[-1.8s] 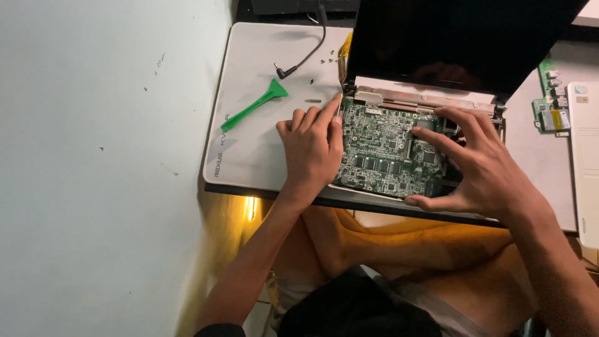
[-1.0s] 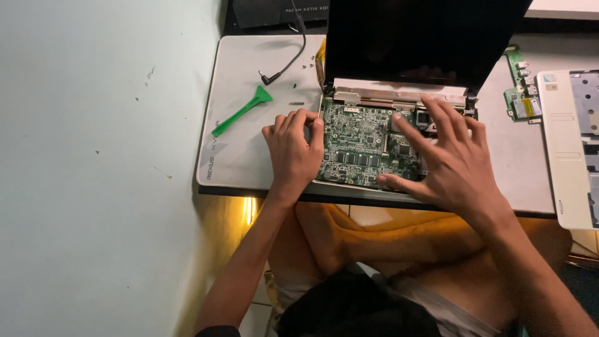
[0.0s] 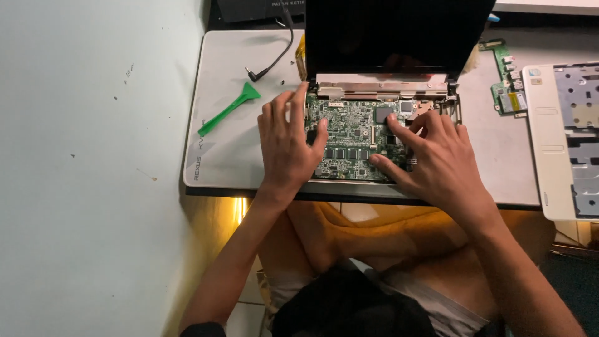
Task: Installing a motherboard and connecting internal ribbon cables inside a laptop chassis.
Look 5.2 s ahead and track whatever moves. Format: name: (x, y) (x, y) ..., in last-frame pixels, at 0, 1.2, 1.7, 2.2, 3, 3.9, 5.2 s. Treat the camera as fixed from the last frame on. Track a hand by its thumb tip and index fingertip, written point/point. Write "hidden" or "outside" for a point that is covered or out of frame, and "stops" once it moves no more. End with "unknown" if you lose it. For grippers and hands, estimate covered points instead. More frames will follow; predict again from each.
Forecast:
white Acer laptop: (382, 86) (383, 82) (383, 82) (383, 82) (390, 68) (394, 127) (382, 72)
orange and black screwdriver: hidden hidden hidden hidden hidden (430, 36) (325, 72)
left hand: (325, 122)/(314, 89) (413, 171)/(412, 122) (319, 129)/(316, 105) (289, 104)/(289, 86) outside (336, 144)/(291, 118) (360, 154)/(354, 120)
right hand: (372, 162)/(389, 117) (448, 118)/(449, 109) (431, 135)/(439, 112) (438, 135)/(445, 108) (459, 49)/(481, 20) (444, 39)/(441, 44) (330, 75)/(349, 70)

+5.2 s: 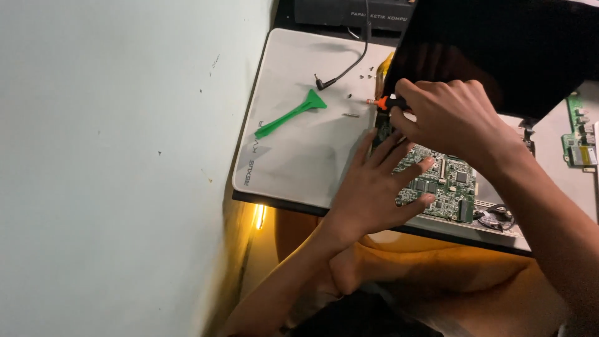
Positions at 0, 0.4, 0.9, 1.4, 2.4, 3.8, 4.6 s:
orange and black screwdriver: (399, 103) (397, 99) (398, 100) (490, 124) (500, 129) (487, 122) (490, 123)
tiny black screw: (349, 95) (349, 95) (356, 97) (436, 117) (454, 111) (448, 93) (448, 97)
left hand: (431, 196)/(428, 159) (432, 196)/(427, 160) (432, 195)/(428, 160) (425, 187)/(424, 164) (457, 122)/(472, 106) (425, 95)/(423, 92) (457, 105)/(459, 89)
right hand: (404, 106)/(425, 106) (398, 103)/(419, 99) (401, 103)/(424, 101) (488, 131)/(489, 129) (496, 135)/(498, 130) (484, 127)/(490, 119) (483, 129)/(489, 121)

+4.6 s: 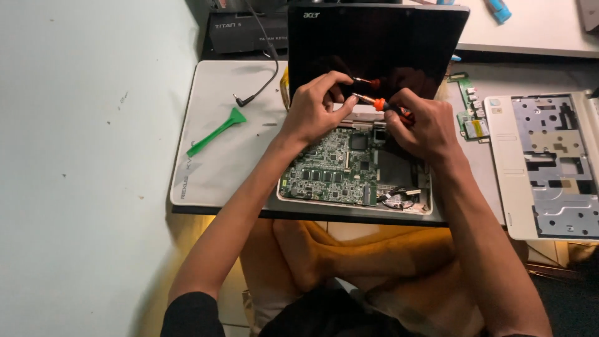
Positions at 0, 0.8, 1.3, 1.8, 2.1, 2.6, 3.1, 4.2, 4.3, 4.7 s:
orange and black screwdriver: (393, 109) (390, 112) (390, 112) (391, 116) (398, 108) (404, 104) (423, 114) (395, 107) (393, 114) (397, 116)
tiny black screw: (354, 94) (350, 98) (350, 99) (350, 107) (354, 108) (360, 116) hidden hidden hidden hidden
left hand: (353, 99)/(351, 85) (350, 105)/(347, 102) (347, 102)/(347, 101) (348, 107)/(348, 111) (351, 117)/(353, 111) (356, 122)/(358, 115) (368, 156)/(380, 136) (369, 149)/(378, 139) (369, 150)/(379, 140) (378, 135)/(383, 128)
right hand: (388, 115)/(393, 106) (388, 117)/(392, 110) (382, 117)/(388, 110) (386, 121)/(389, 112) (392, 115)/(405, 95) (399, 102)/(413, 99) (418, 109)/(428, 103) (392, 97)/(410, 112) (397, 93)/(414, 109) (391, 90)/(426, 115)

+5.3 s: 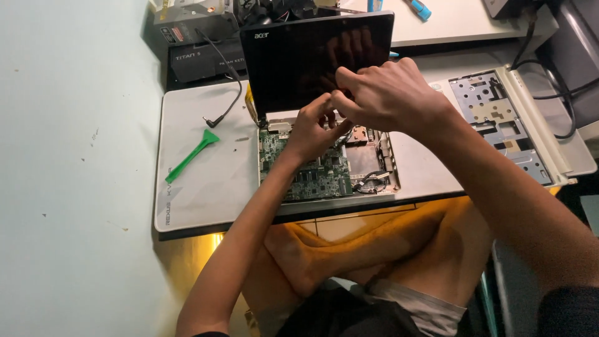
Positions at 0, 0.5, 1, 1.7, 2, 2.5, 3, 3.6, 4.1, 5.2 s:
orange and black screwdriver: (350, 101) (353, 92) (342, 95) (348, 98) (352, 103) (351, 99) (351, 99) (349, 107) (349, 107) (325, 109)
left hand: (357, 122)/(350, 114) (355, 116)/(354, 113) (359, 127)/(349, 114) (355, 119)/(350, 114) (356, 123)/(352, 117) (354, 121)/(354, 119) (352, 120)/(351, 117) (331, 119)/(349, 105) (334, 123)/(345, 105) (281, 116)/(286, 120)
right hand: (338, 93)/(363, 99) (347, 92)/(364, 87) (330, 96)/(351, 87) (339, 93)/(360, 95) (333, 88)/(382, 104) (337, 99)/(365, 95) (348, 95)/(374, 95) (347, 108)/(378, 113) (356, 116)/(370, 111) (324, 113)/(319, 103)

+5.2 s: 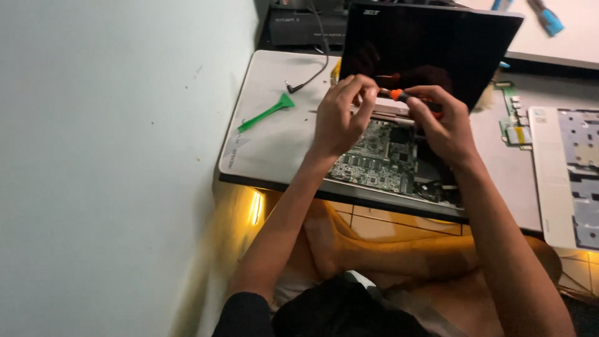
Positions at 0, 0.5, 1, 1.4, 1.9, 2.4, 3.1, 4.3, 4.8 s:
orange and black screwdriver: (412, 99) (381, 133) (395, 114) (392, 120) (392, 122) (390, 120) (397, 122) (494, 153) (492, 159)
left hand: (372, 92)/(373, 98) (302, 120)/(300, 118) (329, 115)/(328, 118) (350, 119)/(349, 121) (350, 119)/(349, 124) (351, 118)/(349, 123) (354, 116)/(354, 119) (367, 127)/(365, 120) (375, 147)/(388, 139)
right hand: (409, 103)/(407, 91) (385, 133)/(377, 121) (403, 107)/(391, 109) (396, 109)/(390, 112) (393, 110)/(389, 112) (390, 129)/(391, 111) (393, 122)/(393, 116) (489, 153)/(501, 144) (522, 143)/(537, 141)

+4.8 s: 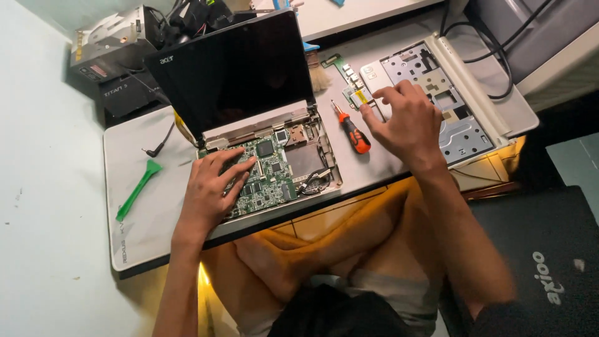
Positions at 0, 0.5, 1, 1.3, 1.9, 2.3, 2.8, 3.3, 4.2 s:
white Acer laptop: (258, 124) (258, 124) (258, 124) (258, 124) (253, 121) (265, 163) stops
small green port daughterboard: (351, 84) (344, 81) (253, 140) (207, 163) (169, 172) (112, 178) (241, 98) (231, 93) (202, 99)
blue-handled paintbrush: (313, 56) (313, 56) (313, 56) (313, 56) (313, 56) (313, 56) (313, 56) (296, 53) (236, 93)
left hand: (247, 171)/(256, 159) (250, 176)/(252, 161) (218, 184)/(225, 147) (207, 156)/(225, 155) (165, 168)/(185, 162) (95, 169)/(131, 170) (234, 78)/(257, 90) (226, 80)/(246, 91) (176, 89)/(207, 72)
right hand: (366, 106)/(377, 98) (348, 78)/(362, 80) (260, 141)/(264, 135) (220, 163)/(219, 157) (260, 74)/(245, 32) (307, 186)/(290, 178) (309, 198)/(293, 186) (290, 72)/(318, 32) (232, 109)/(232, 86)

